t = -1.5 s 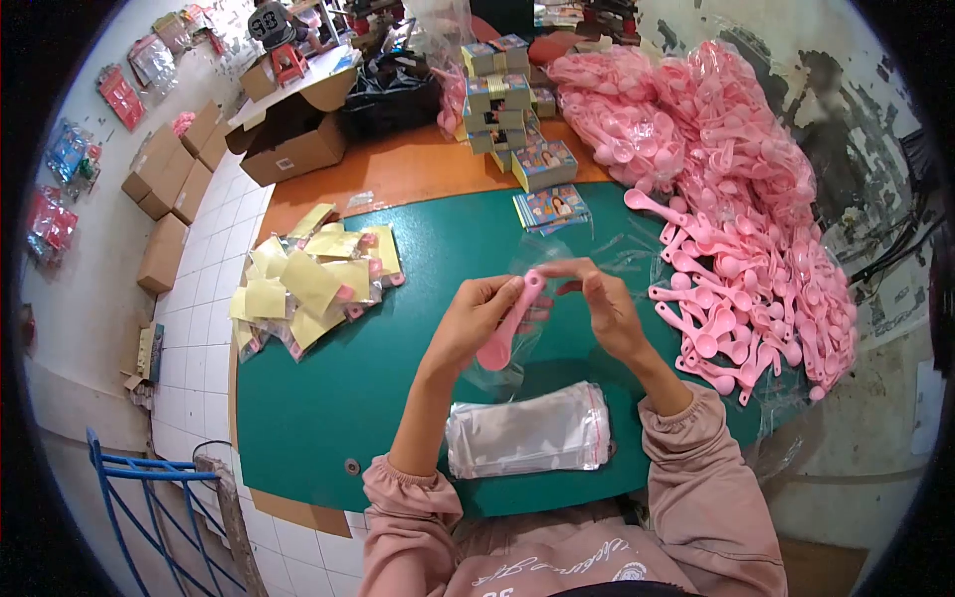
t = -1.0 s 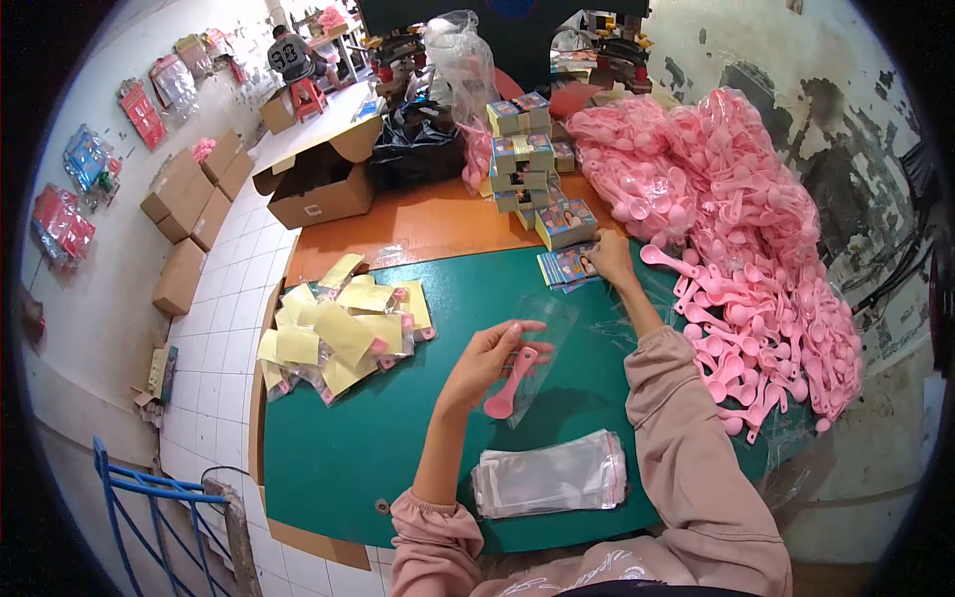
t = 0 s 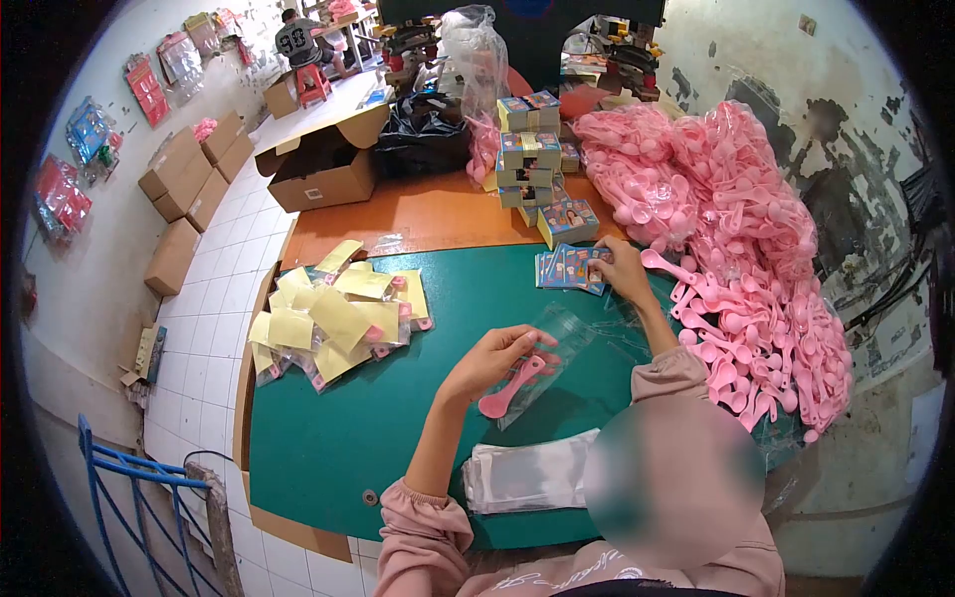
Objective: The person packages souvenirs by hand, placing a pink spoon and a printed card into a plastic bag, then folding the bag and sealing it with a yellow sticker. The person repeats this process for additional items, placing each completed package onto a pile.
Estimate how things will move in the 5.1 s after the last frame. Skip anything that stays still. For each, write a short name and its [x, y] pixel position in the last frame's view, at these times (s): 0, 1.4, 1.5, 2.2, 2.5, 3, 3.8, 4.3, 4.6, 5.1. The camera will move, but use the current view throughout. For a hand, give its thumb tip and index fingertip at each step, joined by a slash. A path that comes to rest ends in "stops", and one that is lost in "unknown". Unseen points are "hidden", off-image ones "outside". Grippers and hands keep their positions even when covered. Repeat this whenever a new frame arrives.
pink plastic spoon: [509, 388] [521, 398] [523, 399] [557, 352] [561, 349] hidden hidden hidden [544, 378] [552, 376]
clear plastic bag: [534, 369] [542, 384] [542, 386] [564, 342] [563, 338] [539, 366] [537, 358] [540, 359] [535, 355] [538, 346]
printed card with yellow back: [586, 269] [565, 360] [560, 367] [549, 336] [551, 333] [539, 352] [537, 347] [539, 348] [535, 343] [539, 337]
left hand: [534, 333]/[552, 346] [549, 349]/[547, 322] [552, 352]/[550, 316] [529, 374]/[535, 318] [523, 358]/[520, 301] [517, 387]/[512, 357] [507, 392]/[512, 372] [529, 396]/[530, 370] [517, 388]/[520, 364] [507, 376]/[521, 373]
right hand: [590, 265]/[595, 252] [575, 362]/[567, 347] [567, 369]/[558, 355] [580, 331]/[592, 326] [592, 334]/[587, 326] [543, 411]/[542, 394] [539, 424]/[537, 405] [536, 427]/[541, 415] [567, 403]/[573, 396] [551, 392]/[552, 376]

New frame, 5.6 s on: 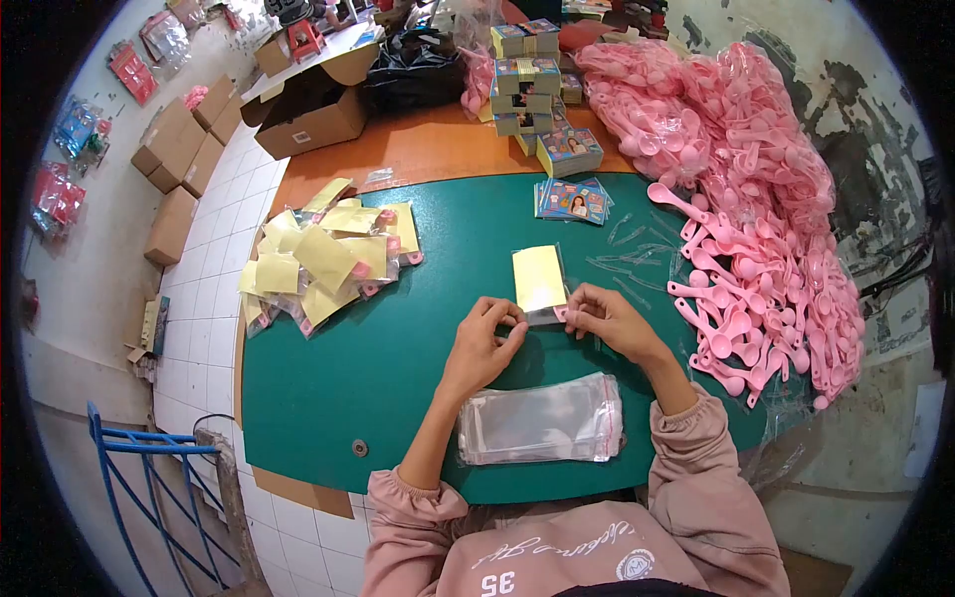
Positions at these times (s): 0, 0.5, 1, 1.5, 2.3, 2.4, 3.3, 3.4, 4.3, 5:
clear plastic bag: [540, 285] [538, 288] [358, 244] stops
printed card with yellow back: [539, 278] [535, 280] [354, 237] stops
pink plastic spoon: [694, 291] [694, 291] [687, 277] [678, 261] [604, 293] [602, 292] [568, 332] [566, 332] [516, 366] [516, 372]
clear plastic bag: hidden hidden [542, 417] [551, 413] [553, 365] [555, 361] [553, 341] [553, 342] [521, 334] [532, 354]
printed card with yellow back: [577, 201] [577, 201] [577, 201] [577, 201] [577, 201] [577, 201] [577, 201] [577, 201] [584, 202] [577, 300]
left hand: [525, 326]/[519, 318] [523, 322]/[514, 312] [396, 299]/[381, 272] [574, 389]/[568, 372] [550, 333]/[543, 318] [551, 333]/[544, 315] [551, 331]/[559, 334] [550, 332]/[558, 345] [515, 297]/[539, 302] [535, 307]/[550, 314]
right hand: [566, 322]/[569, 321] [563, 306]/[573, 301] [681, 285]/[672, 266] [683, 252]/[687, 232] [635, 274]/[639, 266] [637, 272]/[641, 263] [588, 305]/[601, 284] [590, 301]/[601, 285] [592, 200]/[596, 182] [594, 273]/[578, 264]

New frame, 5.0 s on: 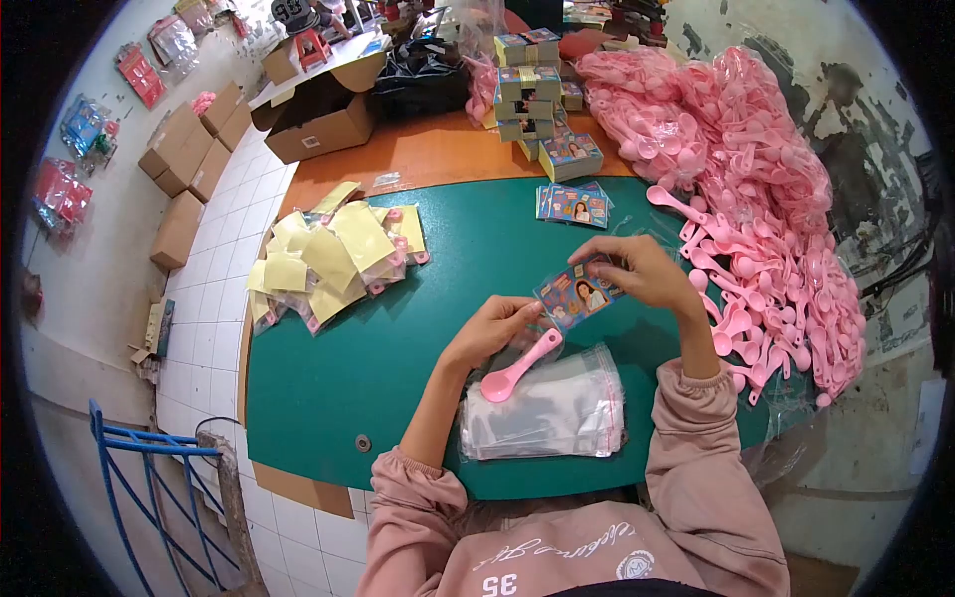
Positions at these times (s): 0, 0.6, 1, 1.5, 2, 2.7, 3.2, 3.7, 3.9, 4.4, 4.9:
pink plastic spoon: [519, 367] [512, 363] [510, 368] [507, 368] [516, 368] [552, 311] [553, 310] [553, 309] [558, 309] hidden hidden
clear plastic bag: [534, 349] [538, 341] [535, 350] [535, 346] [534, 353] [559, 302] [550, 296] [539, 294] stops
printed card with yellow back: [577, 296] [582, 310] [559, 333] [569, 328] [555, 336] [543, 296] [546, 277] [538, 269] [541, 270] [542, 283] [539, 280]
left hand: [537, 304]/[552, 311] [550, 311]/[558, 317] [551, 313]/[564, 291] [553, 317]/[561, 279] [554, 316]/[553, 266] [516, 316]/[520, 280] [540, 305]/[517, 277] [531, 316]/[503, 272] [527, 327]/[504, 285] [528, 337]/[512, 294] [531, 330]/[524, 310]
right hand: [594, 269]/[579, 260] [594, 284]/[583, 271] [567, 307]/[565, 291] [586, 302]/[589, 282] [569, 316]/[572, 300] [580, 291]/[584, 288] [560, 332]/[552, 298] [557, 318]/[555, 295] [568, 315]/[567, 295] [552, 369]/[552, 348] [540, 365]/[546, 350]

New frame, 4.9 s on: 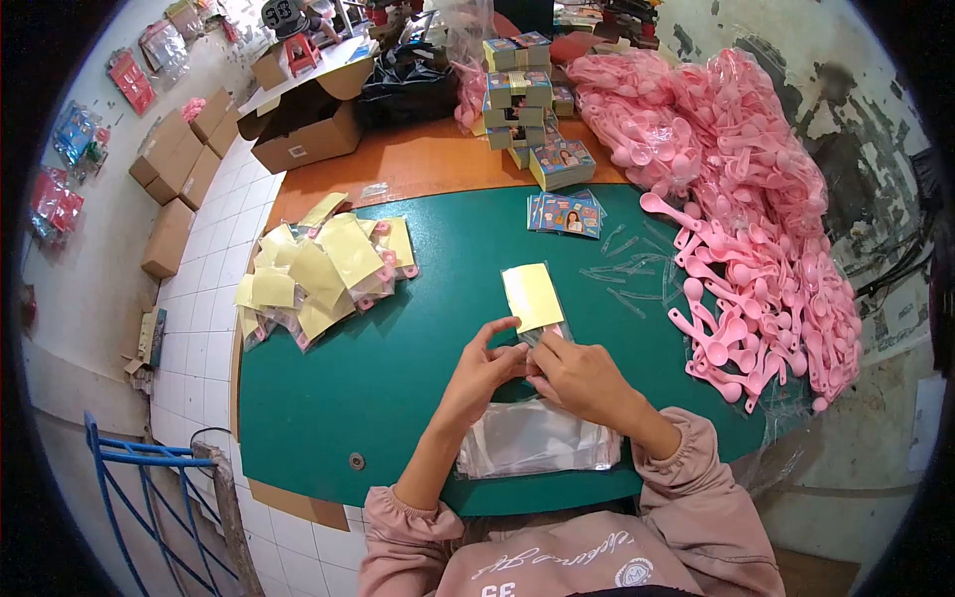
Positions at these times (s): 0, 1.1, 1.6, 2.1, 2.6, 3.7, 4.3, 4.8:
pink plastic spoon: hidden [545, 333] [552, 334] [554, 332] [548, 319] [548, 320] [525, 322] [444, 221]
clear plastic bag: [536, 306] [532, 319] [536, 319] [536, 317] [530, 295] [526, 296] [505, 292] [413, 218]
printed card with yellow back: [531, 296] [527, 291] [527, 297] [528, 297] [528, 285] [523, 287] [502, 283] [407, 215]
left hand: [524, 346]/[516, 324] [518, 354]/[523, 332] [523, 355]/[533, 357] [533, 364]/[535, 354] [522, 340]/[513, 322] [519, 334]/[506, 336] [495, 318]/[490, 297] [569, 397]/[560, 372]
right hand: [533, 381]/[539, 367] [857, 224]/[856, 227] [843, 221]/[839, 204] [742, 240]/[751, 209] [558, 331]/[563, 320] [558, 315]/[555, 299] [577, 298]/[569, 288] [697, 231]/[698, 219]

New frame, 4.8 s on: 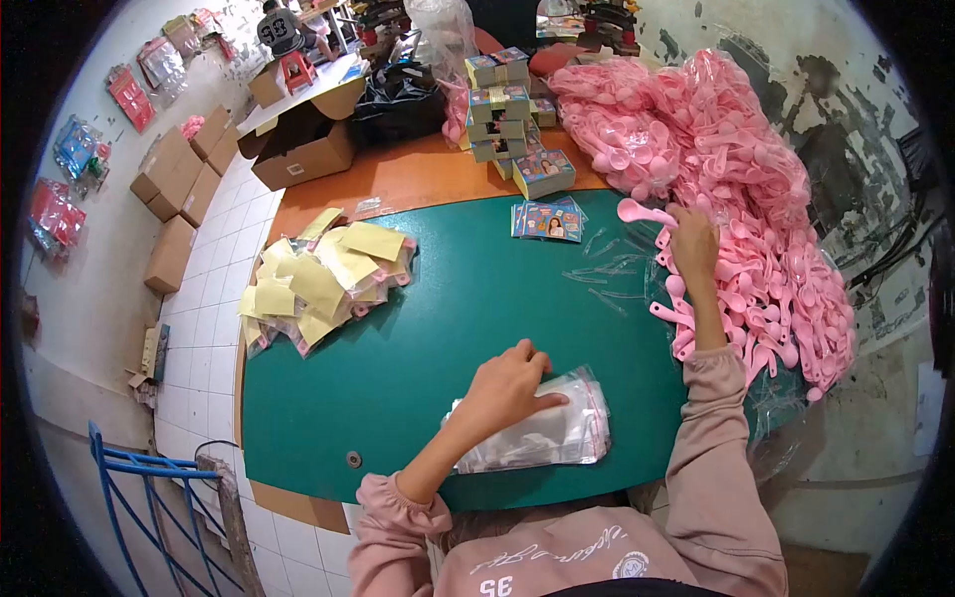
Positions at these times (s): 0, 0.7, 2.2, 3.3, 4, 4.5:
pink plastic spoon: [646, 213] [573, 297] [490, 358] [514, 351] [514, 362] [512, 365]
clear plastic bag: [537, 418] [520, 352] [502, 333] [521, 328] [523, 345] [523, 347]
printed card with yellow back: [554, 222] [554, 222] [554, 222] [563, 284] [567, 286] [579, 294]
clear plastic bag: hidden [552, 349] [533, 362] stops
left hand: [552, 392]/[543, 369] [526, 332]/[517, 324] [501, 312]/[522, 314] [514, 299]/[532, 301] [528, 314]/[541, 319] [531, 316]/[549, 322]
right hand: [676, 229]/[676, 218] [599, 268]/[599, 263] [551, 298]/[509, 305] [579, 266]/[557, 256] [597, 267]/[568, 255] [614, 274]/[580, 263]

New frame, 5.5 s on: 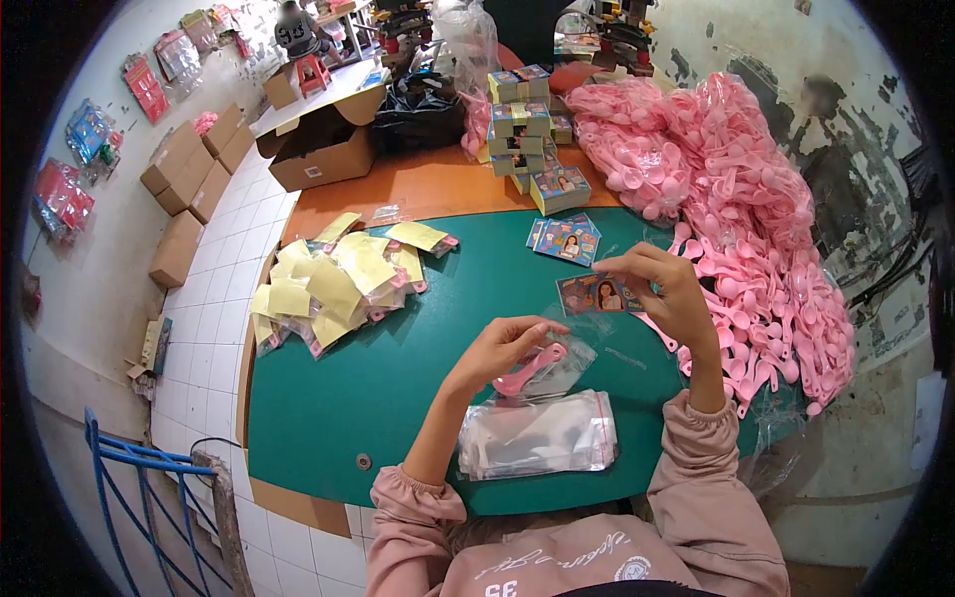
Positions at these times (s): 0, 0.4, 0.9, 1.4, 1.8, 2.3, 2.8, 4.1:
pink plastic spoon: [527, 372] [528, 373] [525, 373] [517, 378] [537, 374] [546, 336] [558, 324] hidden
clear plastic bag: [537, 355] [541, 358] [544, 358] [539, 365] [549, 359] [555, 323] [561, 312] [536, 316]
printed card with yellow back: [597, 294] [590, 320] [604, 333] [587, 342] [569, 346] [552, 315] [548, 307] [535, 304]
left hand: [547, 327]/[562, 334] [547, 328]/[557, 337] [551, 331]/[562, 337] [548, 338]/[546, 340] [562, 340]/[570, 307] [520, 345]/[523, 312] [522, 329]/[525, 300] [527, 351]/[532, 324]
right hand: [629, 283]/[601, 268] [621, 306]/[592, 287] [627, 320]/[597, 306] [604, 325]/[589, 315] [577, 334]/[562, 316] [591, 307]/[591, 298] [582, 306]/[576, 296] [537, 383]/[543, 372]

